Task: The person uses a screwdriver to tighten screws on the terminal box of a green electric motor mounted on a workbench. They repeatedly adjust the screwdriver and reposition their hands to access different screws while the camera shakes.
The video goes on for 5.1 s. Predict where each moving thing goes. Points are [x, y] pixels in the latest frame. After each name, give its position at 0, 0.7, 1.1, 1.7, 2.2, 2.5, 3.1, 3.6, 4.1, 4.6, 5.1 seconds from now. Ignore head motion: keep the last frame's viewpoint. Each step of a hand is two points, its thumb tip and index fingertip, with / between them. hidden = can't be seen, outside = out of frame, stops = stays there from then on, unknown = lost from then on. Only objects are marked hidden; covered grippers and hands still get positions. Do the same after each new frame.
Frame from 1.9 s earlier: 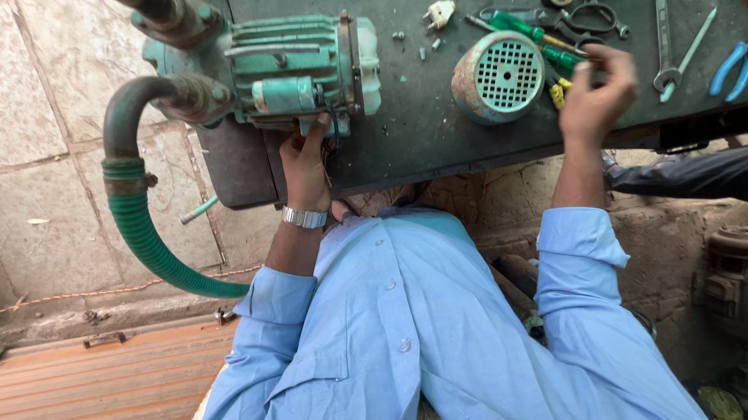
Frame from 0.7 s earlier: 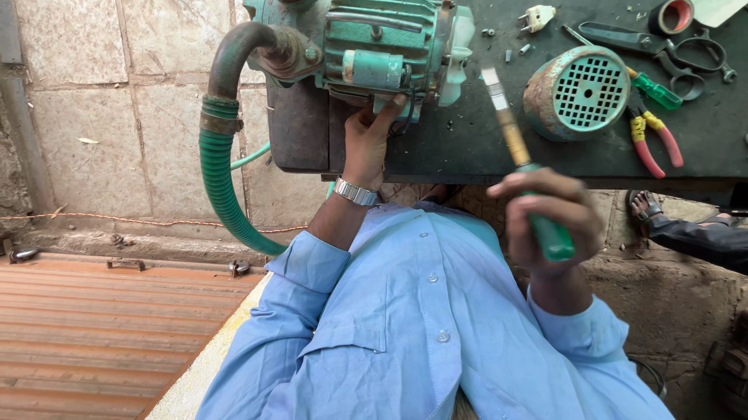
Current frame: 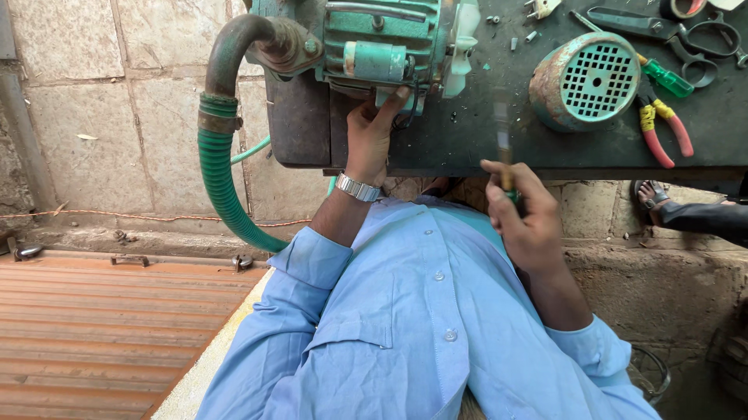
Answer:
long green-handled screwdriver with yellow sleeve: [506, 173] [452, 172] [452, 175] [443, 178] [431, 171] stops
right hand: [491, 193]/[483, 168] [458, 195]/[453, 161] [459, 190]/[452, 158] [440, 200]/[446, 175] [441, 192]/[441, 174] [440, 191]/[436, 175] [429, 195]/[436, 174] [430, 195]/[434, 173] [430, 195]/[435, 182] [419, 198]/[435, 183] [429, 195]/[435, 180]

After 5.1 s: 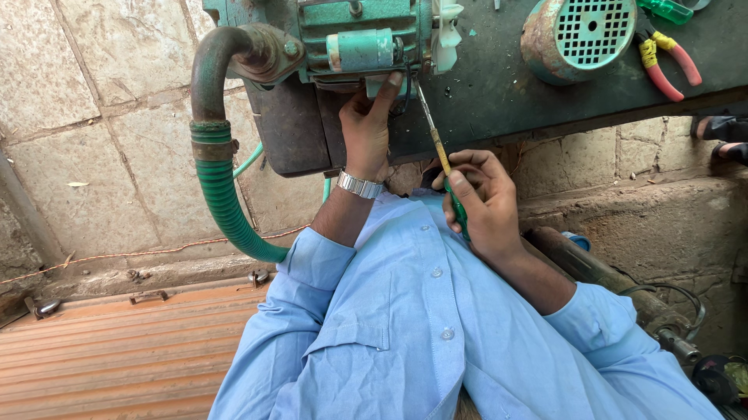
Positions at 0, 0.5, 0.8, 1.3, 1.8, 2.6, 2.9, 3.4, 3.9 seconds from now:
left hand: [395, 83]/[397, 82] [396, 81]/[398, 83] [395, 82]/[395, 80] [397, 81]/[399, 88] [400, 81]/[400, 89] [399, 84]/[397, 93] [398, 85]/[398, 96] [401, 83]/[397, 102] [396, 87]/[397, 91]
right hand: [451, 178]/[452, 162] [458, 174]/[455, 155] [443, 181]/[455, 159] [441, 183]/[455, 159] [441, 186]/[453, 158] [440, 185]/[453, 160] [435, 187]/[448, 169] [430, 188]/[444, 164] [443, 182]/[450, 165]

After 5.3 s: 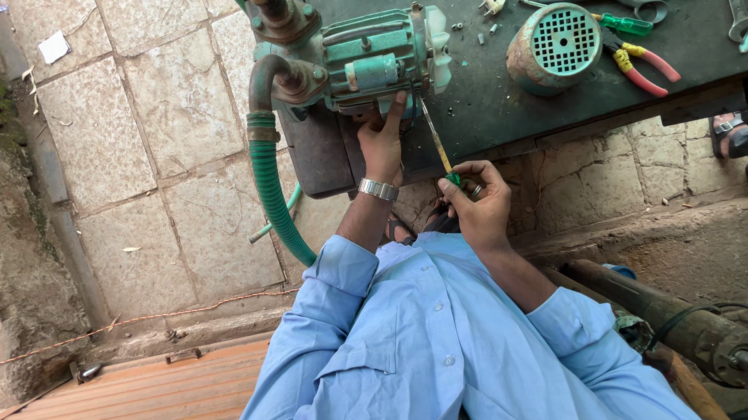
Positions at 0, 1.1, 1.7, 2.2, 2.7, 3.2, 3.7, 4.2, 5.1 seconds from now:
long green-handled screwdriver with yellow sleeve: [445, 162] [444, 162] [448, 160] [448, 162] [449, 158] [477, 141] [472, 106] [472, 118] [472, 118]
small metal screw: [457, 26] [457, 26] [457, 26] [457, 26] [457, 26] [457, 26] [457, 26] [454, 34] [511, 49]
left hand: [402, 100]/[400, 114] [404, 104]/[401, 108] [404, 102]/[400, 110] [404, 100]/[399, 101] [405, 102]/[399, 109] [405, 106]/[403, 104] [407, 109]/[399, 109] [409, 114]/[400, 112] [413, 119]/[402, 120]
right hand: [443, 180]/[454, 172] [440, 179]/[450, 166] [446, 174]/[457, 165] [445, 176]/[452, 167] [445, 179]/[454, 166] [471, 159]/[480, 145] [472, 86]/[477, 76] [454, 36]/[452, 29] [510, 59]/[512, 51]

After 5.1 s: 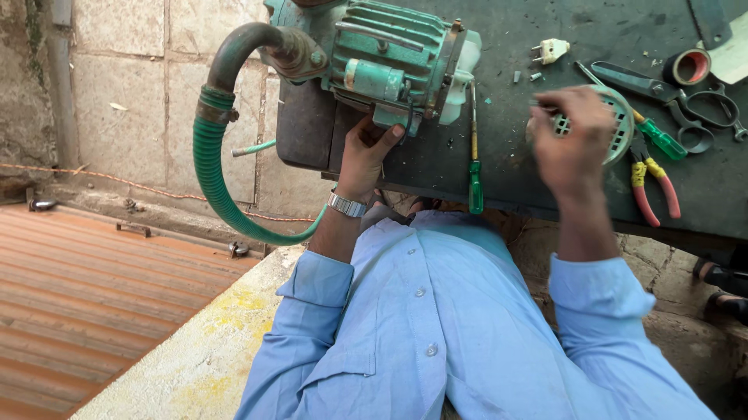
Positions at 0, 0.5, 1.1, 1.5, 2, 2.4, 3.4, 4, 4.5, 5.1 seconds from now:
small metal screw: [536, 105] [582, 146] [565, 140] [566, 144] [576, 139] [650, 159] [566, 141] [525, 146] [497, 149] [497, 149]
right hand: [536, 112]/[540, 104] [584, 152]/[589, 148] [566, 147]/[573, 140] [569, 153]/[571, 138] [577, 143]/[584, 133] [656, 166]/[665, 156] [568, 149]/[574, 142] [521, 138]/[519, 134] [508, 149]/[511, 143] [454, 178]/[472, 163]

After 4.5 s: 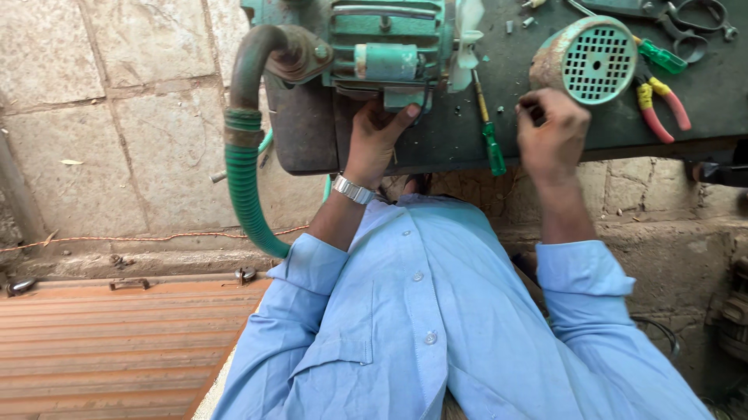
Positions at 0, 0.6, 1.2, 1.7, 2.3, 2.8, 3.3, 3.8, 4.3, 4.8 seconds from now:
long green-handled screwdriver with yellow sleeve: [485, 114] [498, 121] [441, 176] [441, 171] [442, 168] [437, 171] stops
right hand: [524, 108]/[527, 101] [484, 148]/[499, 130] [439, 208]/[450, 176] [436, 197]/[446, 171] [435, 199]/[445, 176] [437, 200]/[441, 176] [433, 199]/[438, 188] [449, 194]/[427, 189] [450, 197]/[424, 182] [455, 197]/[440, 183]

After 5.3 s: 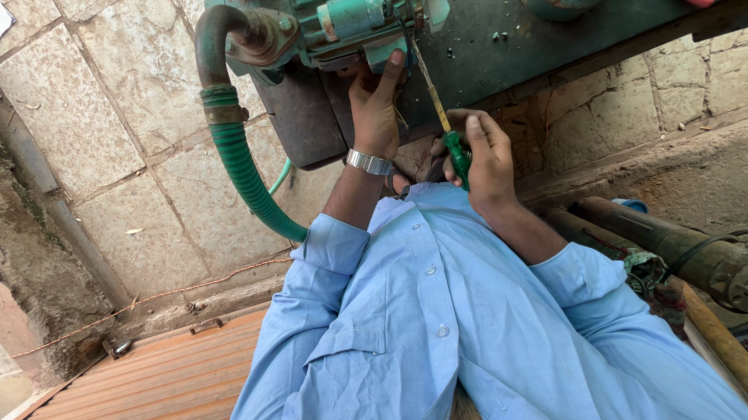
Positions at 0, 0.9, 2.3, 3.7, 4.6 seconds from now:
right hand: [466, 119]/[451, 119] [448, 133]/[456, 125] [449, 137]/[436, 109] [447, 138]/[453, 127] [458, 120]/[445, 115]

